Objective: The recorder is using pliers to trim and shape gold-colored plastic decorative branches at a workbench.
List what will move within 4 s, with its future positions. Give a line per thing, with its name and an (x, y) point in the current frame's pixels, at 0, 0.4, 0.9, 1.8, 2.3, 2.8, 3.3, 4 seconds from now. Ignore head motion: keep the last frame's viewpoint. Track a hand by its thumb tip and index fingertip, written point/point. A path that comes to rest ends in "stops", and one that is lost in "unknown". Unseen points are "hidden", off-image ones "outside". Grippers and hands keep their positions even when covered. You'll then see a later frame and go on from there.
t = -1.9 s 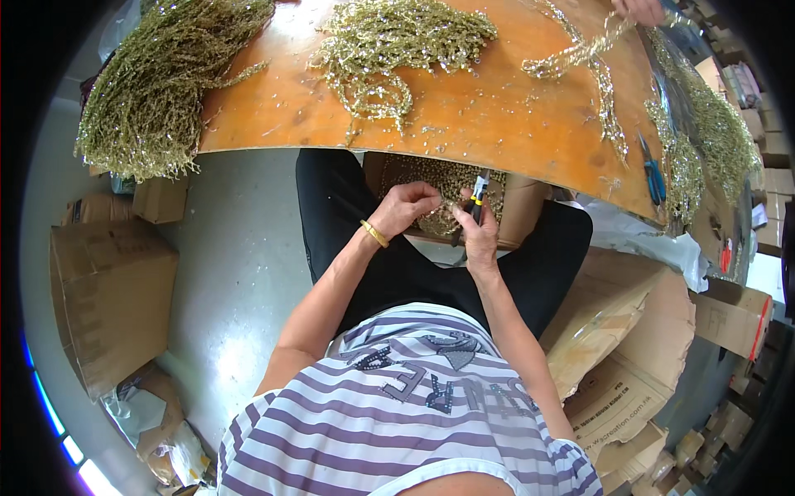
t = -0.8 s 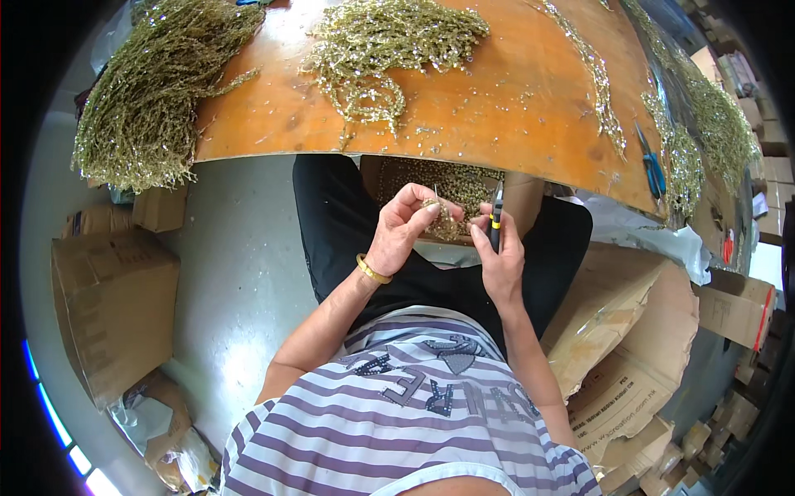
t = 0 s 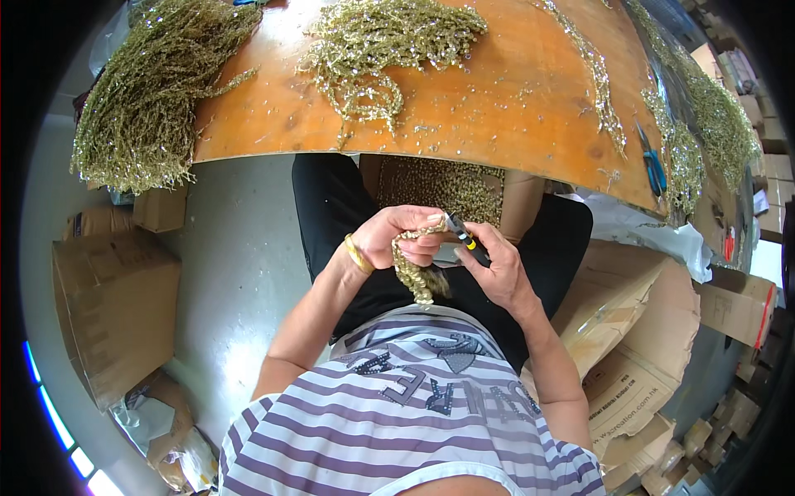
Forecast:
gold glitter branch: (412, 260) (438, 218) (419, 271) (422, 253) (420, 257) (423, 255) (422, 248) (433, 251)
left hand: (436, 213)/(439, 227) (442, 217)/(442, 200) (433, 204)/(445, 228) (437, 211)/(435, 208) (431, 214)/(432, 215) (431, 210)/(436, 211) (434, 219)/(430, 212) (440, 211)/(446, 221)

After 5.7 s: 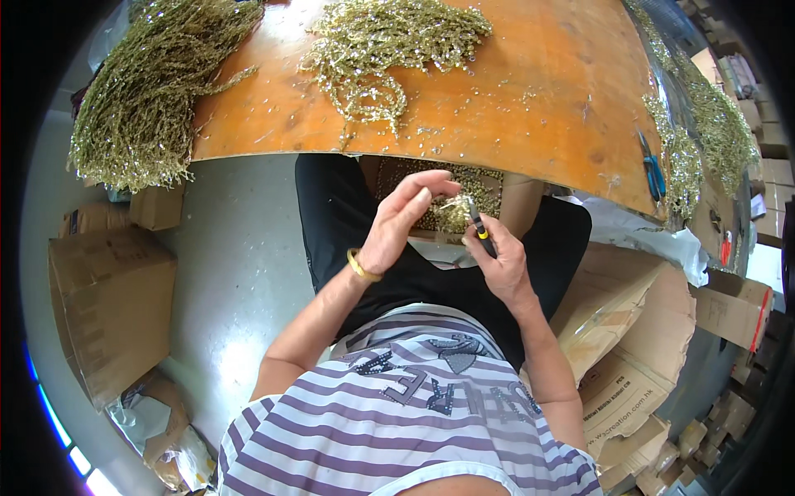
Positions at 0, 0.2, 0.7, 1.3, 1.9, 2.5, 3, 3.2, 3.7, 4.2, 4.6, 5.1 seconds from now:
black and yellow cutting pliers: (481, 232) (482, 239) (479, 241) (485, 235) (497, 233) (490, 225) (510, 208) (493, 207) (488, 191) (480, 203) (484, 208) (485, 201)
gold glitter branch: (452, 213) (447, 223) (436, 241) (446, 220) (455, 223) (450, 229) (465, 224) (455, 225) (466, 211) (464, 220) (462, 221) (455, 211)
left hand: (431, 193)/(448, 186) (447, 213)/(459, 211) (442, 235)/(448, 227) (439, 230)/(446, 217) (449, 232)/(451, 213) (447, 237)/(446, 230) (459, 219)/(460, 214) (450, 219)/(448, 217) (457, 224)/(458, 216) (454, 227)/(456, 220) (452, 226)/(451, 217) (454, 211)/(451, 206)
right hand: (468, 238)/(476, 216) (470, 247)/(476, 222) (475, 247)/(479, 220) (467, 239)/(476, 209) (469, 231)/(485, 209) (465, 235)/(473, 211) (486, 220)/(488, 201) (469, 217)/(472, 207) (468, 212)/(473, 192) (465, 223)/(465, 205) (462, 224)/(466, 207) (463, 209)/(472, 192)

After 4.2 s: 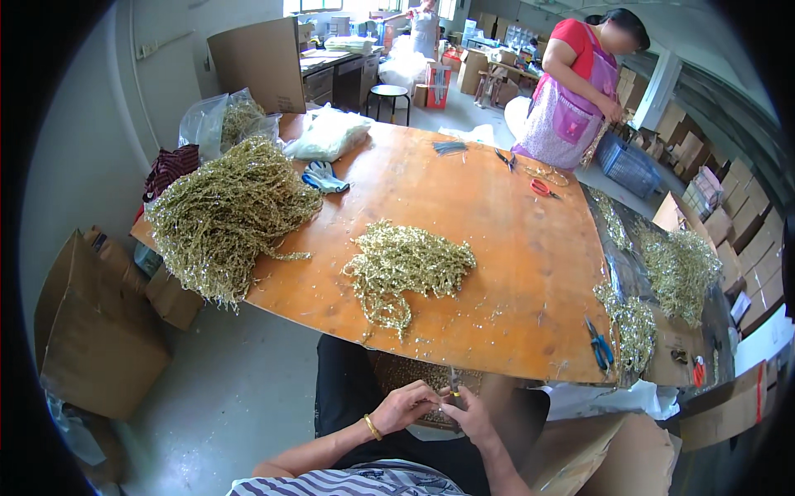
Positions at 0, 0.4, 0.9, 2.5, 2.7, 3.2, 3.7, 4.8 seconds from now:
gold glitter branch: (441, 403) (440, 404) (434, 395) (432, 417) (434, 402) (427, 413) (433, 395) (432, 398)
left hand: (433, 407)/(435, 402) (432, 406)/(432, 400) (434, 395)/(432, 392) (430, 387)/(428, 399) (431, 390)/(431, 399) (429, 384)/(432, 395) (430, 396)/(429, 392) (428, 391)/(429, 389)
right hand: (442, 405)/(443, 393) (440, 406)/(443, 395) (441, 394)/(448, 383) (446, 391)/(455, 380) (440, 397)/(447, 381) (445, 391)/(451, 378) (444, 392)/(446, 378) (440, 397)/(443, 381)

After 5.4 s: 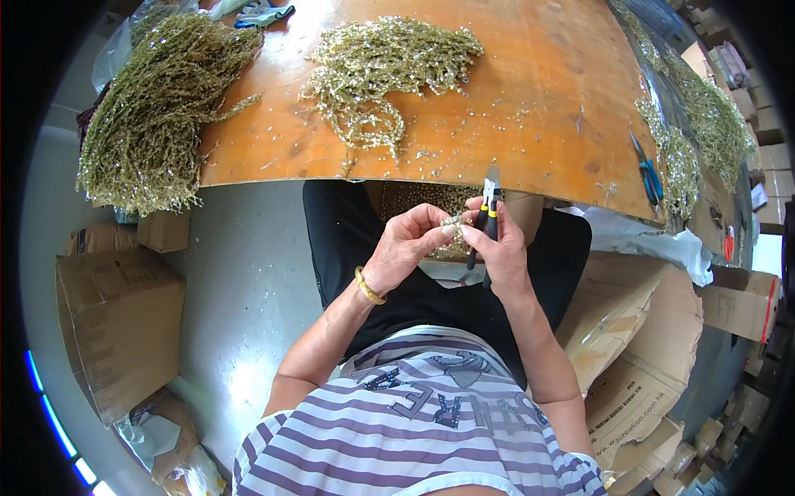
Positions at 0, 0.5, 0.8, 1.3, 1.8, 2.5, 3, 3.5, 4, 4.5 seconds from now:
left hand: (450, 231)/(450, 228) (447, 227)/(444, 227) (449, 215)/(449, 216) (449, 212)/(453, 214) (447, 216)/(453, 220) (450, 224)/(450, 221) (443, 234)/(443, 228) (446, 232)/(448, 228) (451, 235)/(453, 227) (452, 235)/(454, 223)
right hand: (464, 229)/(469, 207) (455, 231)/(462, 212) (468, 212)/(475, 194) (469, 223)/(476, 199) (469, 228)/(474, 203) (469, 231)/(472, 206) (459, 234)/(470, 213) (467, 234)/(477, 219) (468, 230)/(475, 214) (476, 228)/(475, 209)

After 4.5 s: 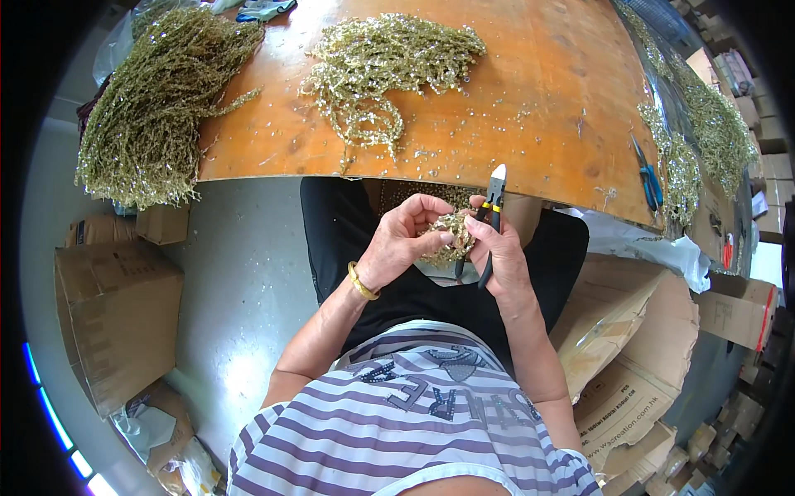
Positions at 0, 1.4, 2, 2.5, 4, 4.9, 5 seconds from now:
black and yellow cutting pliers: (491, 210) (474, 220) (478, 222) (476, 225) (479, 222) (477, 228) (476, 229)
gold glitter branch: (450, 236) (438, 236) (443, 248) (439, 237) (438, 254) stops
left hand: (449, 225)/(452, 213) (435, 224)/(438, 221) (436, 229)/(437, 247) (440, 232)/(444, 232) (432, 235)/(438, 245) stops
right hand: (473, 220)/(473, 200) (452, 237)/(455, 215) (459, 237)/(458, 216) (454, 235)/(459, 217) (466, 233)/(464, 212) (458, 237)/(456, 222) (461, 234)/(455, 221)

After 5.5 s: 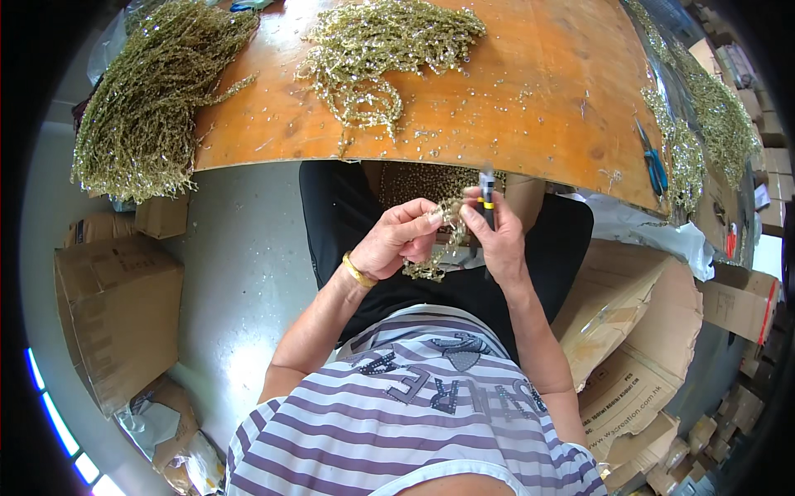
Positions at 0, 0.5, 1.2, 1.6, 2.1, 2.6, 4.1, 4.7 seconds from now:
black and yellow cutting pliers: (488, 206) (473, 239) (470, 240) (472, 240) (479, 243) (481, 258) (483, 248) (480, 250)
gold glitter branch: (441, 237) (433, 208) (429, 207) (433, 211) (438, 224) (438, 239) stops
right hand: (467, 210)/(470, 194) (467, 249)/(477, 225) (465, 249)/(475, 225) (474, 249)/(480, 229) (472, 257)/(460, 256) (474, 271)/(463, 269) (488, 255)/(490, 221) (473, 260)/(476, 233)

